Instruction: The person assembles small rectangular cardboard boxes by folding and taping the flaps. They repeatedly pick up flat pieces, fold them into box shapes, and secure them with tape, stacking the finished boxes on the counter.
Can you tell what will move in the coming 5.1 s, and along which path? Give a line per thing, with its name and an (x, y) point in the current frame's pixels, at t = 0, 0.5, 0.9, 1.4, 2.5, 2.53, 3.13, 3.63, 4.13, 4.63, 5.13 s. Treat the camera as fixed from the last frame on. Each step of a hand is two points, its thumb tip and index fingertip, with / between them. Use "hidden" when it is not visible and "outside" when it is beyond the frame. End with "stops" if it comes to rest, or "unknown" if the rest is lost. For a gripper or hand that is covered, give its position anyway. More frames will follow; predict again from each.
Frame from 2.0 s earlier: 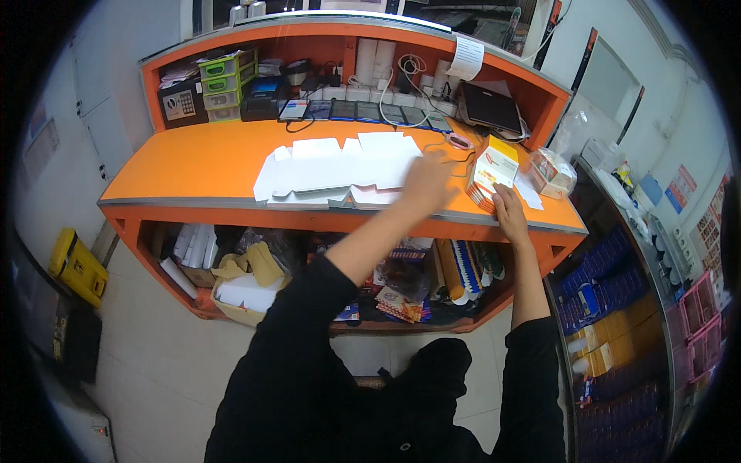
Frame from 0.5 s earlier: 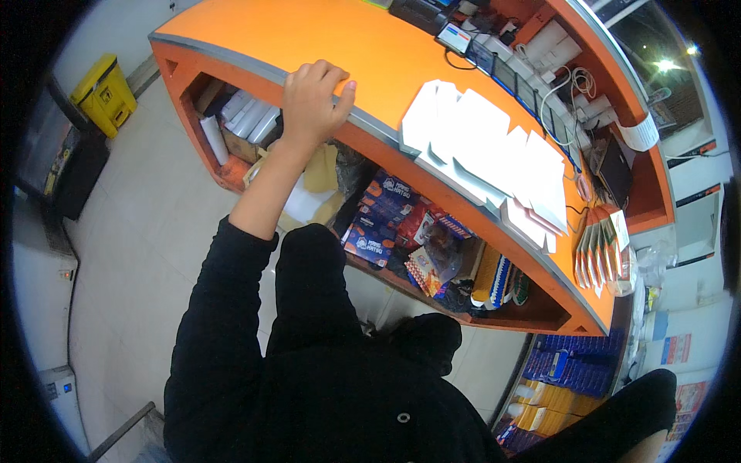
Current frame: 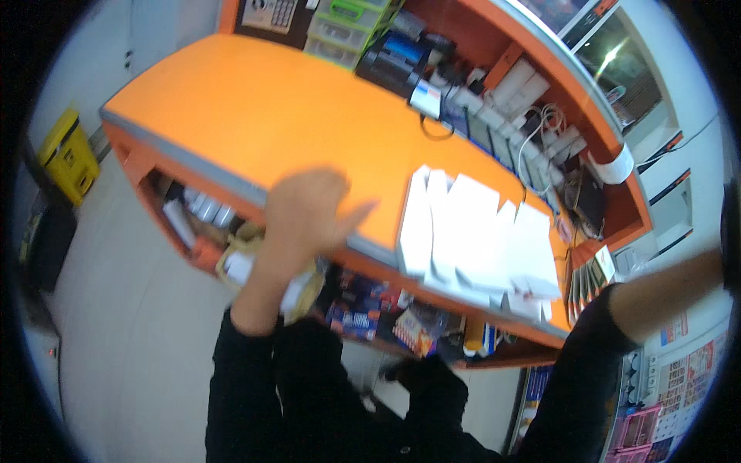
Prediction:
black tape roll: (438, 45) (439, 43) (464, 35) (634, 209) (634, 282) (637, 280) (474, 69) (440, 42) (388, 86) (371, 110) (363, 110)
left hand: (371, 203)/(347, 185) (341, 260)/(346, 230) (335, 261)/(342, 228) (302, 233)/(313, 212) (307, 183)/(306, 190) (300, 175)/(299, 183) (318, 235)/(317, 210) (326, 256)/(329, 228) (327, 254)/(330, 228) (323, 6)/(302, 19) outside
right hand: (657, 82)/(641, 61) (453, 57)/(447, 46) (459, 55)/(459, 53) (635, 248)/(640, 220) (617, 290)/(624, 279) (621, 289)/(630, 278) (488, 89)/(487, 76) (444, 43)/(445, 39) (401, 112)/(399, 94) (361, 136)/(359, 119) (358, 136)/(352, 119)

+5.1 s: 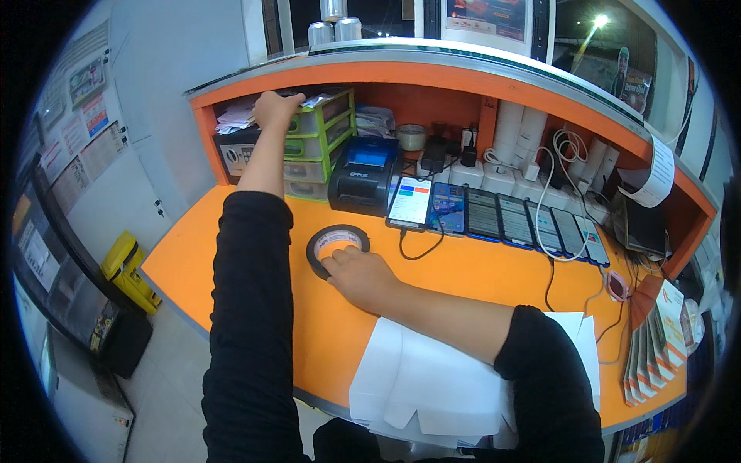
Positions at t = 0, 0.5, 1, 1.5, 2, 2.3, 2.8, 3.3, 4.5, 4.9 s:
black tape roll: (337, 250) (339, 249) (262, 106) (260, 101) (288, 99) stops
small black device: (289, 96) (203, 118) (99, 160) (100, 163) (102, 165) (102, 148) outside (660, 331) (648, 364) (648, 364)
orange, yellow and white cardboard box: (457, 382) (457, 382) (457, 382) (457, 382) (457, 382) (457, 382) (457, 382) (457, 382) (457, 382) (509, 340)
left hand: (305, 102)/(272, 101) (192, 113)/(196, 124) (88, 155)/(107, 163) (85, 148)/(105, 148) (72, 135)/(93, 133) (69, 147)/(103, 109) outside/(544, 426) outside (502, 415)/(508, 378) (536, 354)/(521, 352)
right hand: (338, 278)/(331, 261) (340, 280)/(334, 263) (281, 105)/(281, 96) (267, 97)/(268, 88) (301, 95)/(297, 88) (245, 55)/outside outside/(546, 435) (650, 322)/(659, 306) (653, 273)/(653, 266) (559, 420)/(560, 407)

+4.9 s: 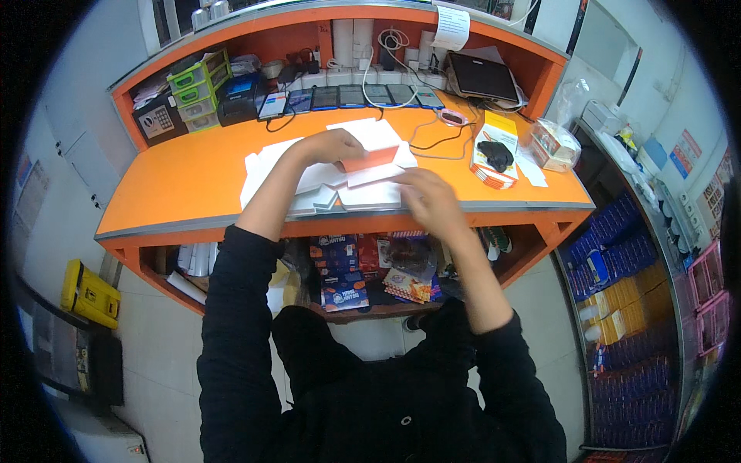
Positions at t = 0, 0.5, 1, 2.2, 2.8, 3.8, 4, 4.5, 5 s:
orange, yellow and white cardboard box: (353, 160) (316, 225) (364, 298) (358, 297) (362, 281) (355, 289) (353, 292) (336, 278) (339, 330)
left hand: (368, 155)/(362, 162) (360, 280)/(363, 254) (363, 307)/(363, 306) (382, 313)/(381, 306) (374, 315)/(366, 291) (382, 319)/(383, 308) (385, 317)/(385, 304) (356, 306)/(348, 291) (378, 334)/(362, 300)
right hand: (402, 190)/(399, 181) (374, 297)/(388, 217) (403, 314)/(401, 304) (390, 305)/(390, 298) (384, 319)/(373, 295) (389, 317)/(389, 309) (390, 311)/(393, 304) (392, 310)/(382, 297) (388, 320)/(374, 300)

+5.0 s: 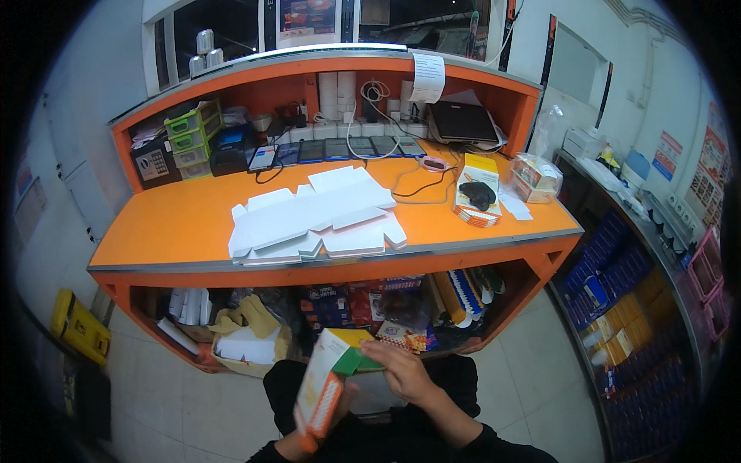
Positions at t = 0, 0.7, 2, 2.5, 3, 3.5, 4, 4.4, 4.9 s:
orange, yellow and white cardboard box: (330, 380) (307, 385) (332, 375) (336, 374) (319, 380) (329, 373) (380, 349) (370, 372) (347, 373)
left hand: (369, 381)/(351, 348) (343, 382)/(334, 366) (344, 378)/(335, 367) (366, 370)/(358, 361) (360, 376)/(358, 365) (364, 376)/(359, 359) (334, 356)/(341, 349) (356, 364)/(353, 360) (370, 369)/(368, 360)
right hand: (379, 367)/(363, 347) (366, 366)/(364, 355) (370, 363)/(371, 337) (380, 357)/(381, 354) (371, 365)/(371, 358) (374, 374)/(371, 342) (389, 370)/(374, 362) (387, 360)/(388, 355) (378, 362)/(376, 356)

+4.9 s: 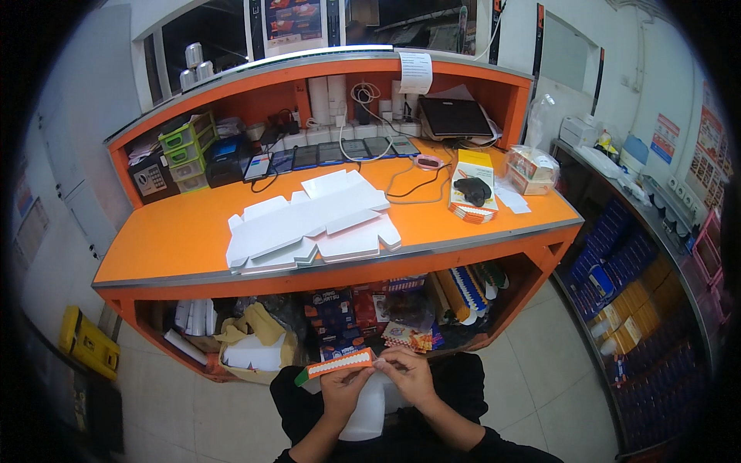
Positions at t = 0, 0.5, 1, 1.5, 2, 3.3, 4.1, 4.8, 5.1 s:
orange, yellow and white cardboard box: (350, 376) (338, 358) (430, 379) (391, 371) (392, 373) (317, 394) (406, 380) (423, 385) (420, 332)
left hand: (372, 371)/(370, 363) (357, 365)/(355, 353) (431, 427)/(430, 421) (420, 412)/(418, 406) (422, 412)/(420, 406) (377, 380)/(376, 370) (370, 383)/(390, 381) (420, 346)/(414, 345) (394, 341)/(368, 310)
right hand: (380, 364)/(378, 359) (369, 378)/(361, 366) (457, 383)/(453, 377) (425, 378)/(421, 365) (429, 382)/(424, 371) (389, 376)/(384, 367) (428, 368)/(440, 335) (448, 365)/(441, 356) (454, 363)/(451, 355)

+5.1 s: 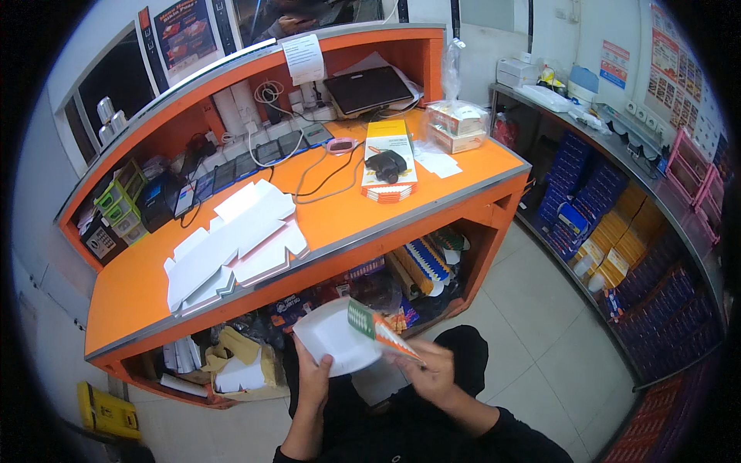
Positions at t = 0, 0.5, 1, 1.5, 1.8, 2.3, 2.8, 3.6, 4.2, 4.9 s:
orange, yellow and white cardboard box: (353, 336) (309, 359) (294, 383) (150, 290) (141, 305) stops
orange, yellow and white cardboard box: (232, 237) (232, 237) (232, 237) (232, 237) (232, 237) (253, 226) (194, 172) (306, 345) (303, 349) (326, 358)
left hand: (328, 350)/(305, 319) (239, 393)/(250, 344) (229, 385)/(273, 353) (160, 310)/(128, 277) (244, 250)/(237, 225) (268, 219)/(264, 216) (186, 210)/(183, 197) (335, 363)/(334, 356) (330, 365)/(324, 358) (316, 357)/(312, 348)
right hand: (397, 361)/(393, 352) (362, 343)/(353, 343) (340, 361)/(333, 366) (348, 378)/(344, 378) (322, 385)/(317, 384) (272, 262)/(277, 253) (246, 254)/(252, 196) (338, 362)/(339, 353) (339, 369)/(332, 355) (451, 155)/(457, 148)

